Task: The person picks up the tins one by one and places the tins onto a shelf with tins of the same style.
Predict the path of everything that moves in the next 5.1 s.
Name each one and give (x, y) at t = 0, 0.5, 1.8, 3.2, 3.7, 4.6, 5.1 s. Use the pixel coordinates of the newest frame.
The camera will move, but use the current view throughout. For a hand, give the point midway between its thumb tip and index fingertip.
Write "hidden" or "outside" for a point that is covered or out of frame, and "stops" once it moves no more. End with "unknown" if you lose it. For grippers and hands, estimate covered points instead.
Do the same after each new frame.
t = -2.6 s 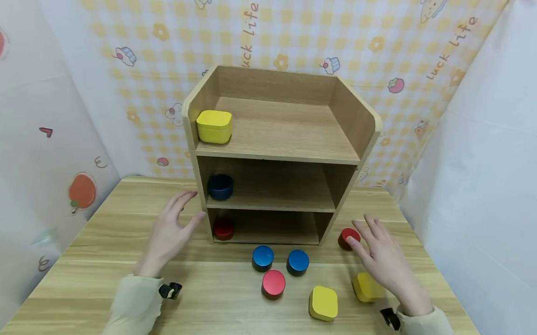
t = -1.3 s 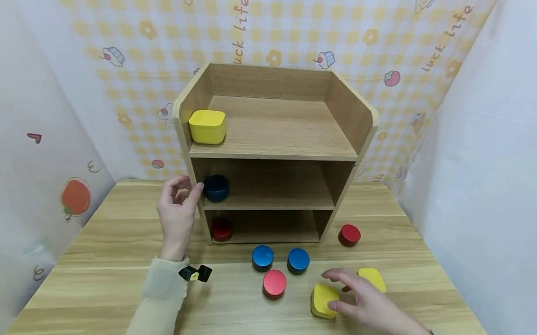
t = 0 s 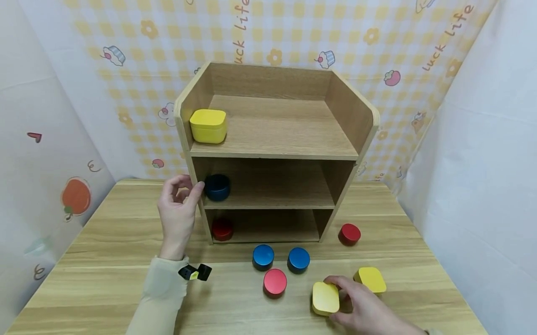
yellow square tin: (325, 299) (321, 285) (298, 160) (276, 125) stops
right hand: (323, 303) (322, 287) (300, 161) (274, 119) (273, 121) (274, 120) (273, 114)

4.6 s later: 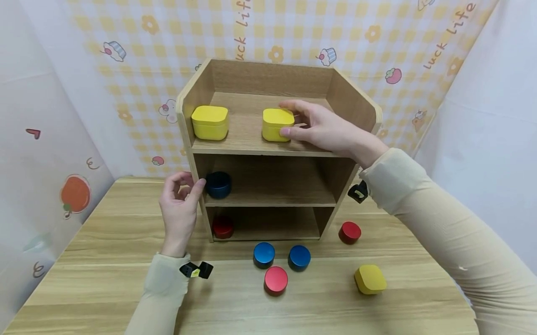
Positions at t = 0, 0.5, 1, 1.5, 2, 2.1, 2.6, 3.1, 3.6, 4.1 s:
right hand: (276, 117) (275, 111) (307, 118) (361, 175) (363, 203) (362, 208) (357, 228) (355, 251) (358, 272) (366, 280)

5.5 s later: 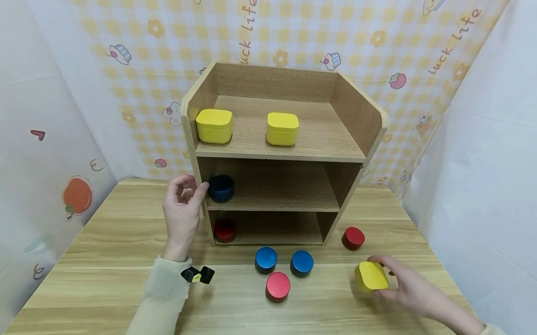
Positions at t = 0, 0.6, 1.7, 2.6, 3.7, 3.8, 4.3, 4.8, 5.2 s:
yellow square tin: (371, 277) (364, 255) (353, 170) (343, 137) (339, 131) (339, 131) (341, 131) stops
right hand: (370, 281) (363, 259) (354, 172) (341, 134) (346, 140) (346, 139) (345, 136) (341, 130) (343, 137)

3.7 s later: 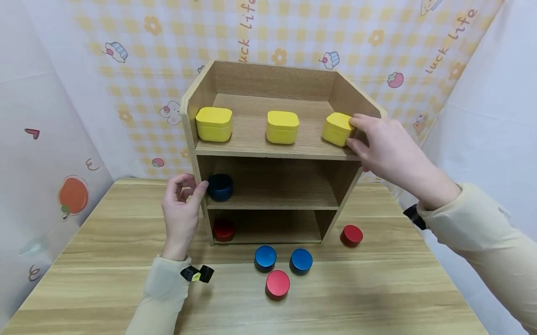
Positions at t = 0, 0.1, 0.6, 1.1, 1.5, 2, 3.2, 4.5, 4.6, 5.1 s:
right hand: (346, 138) (346, 138) (345, 134) (341, 128) (343, 135) (346, 158) (290, 256) (295, 270) (295, 270) (296, 262)

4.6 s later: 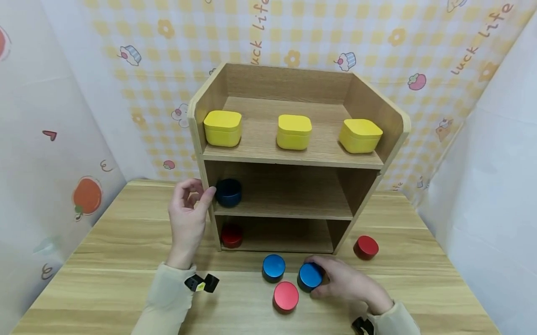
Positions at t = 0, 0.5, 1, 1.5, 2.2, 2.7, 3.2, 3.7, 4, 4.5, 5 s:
round blue tin: (310, 276) (310, 269) (309, 257) (307, 226) (288, 194) (281, 191) stops
right hand: (304, 281) (306, 273) (306, 260) (300, 229) (283, 191) (276, 189) (276, 191) (276, 191) (281, 189) (290, 202) (295, 229)

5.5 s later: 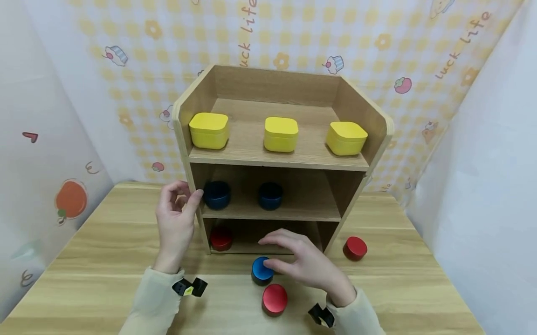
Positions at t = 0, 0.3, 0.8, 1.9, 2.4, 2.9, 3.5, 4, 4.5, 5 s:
round blue tin: (263, 270) (263, 270) (263, 270) (262, 270) (263, 268) (268, 260) (287, 244) (304, 223) (316, 205) (316, 201)
right hand: (259, 257) (254, 262) (255, 267) (257, 271) (259, 271) (265, 263) (282, 247) (300, 224) (312, 205) (315, 199)

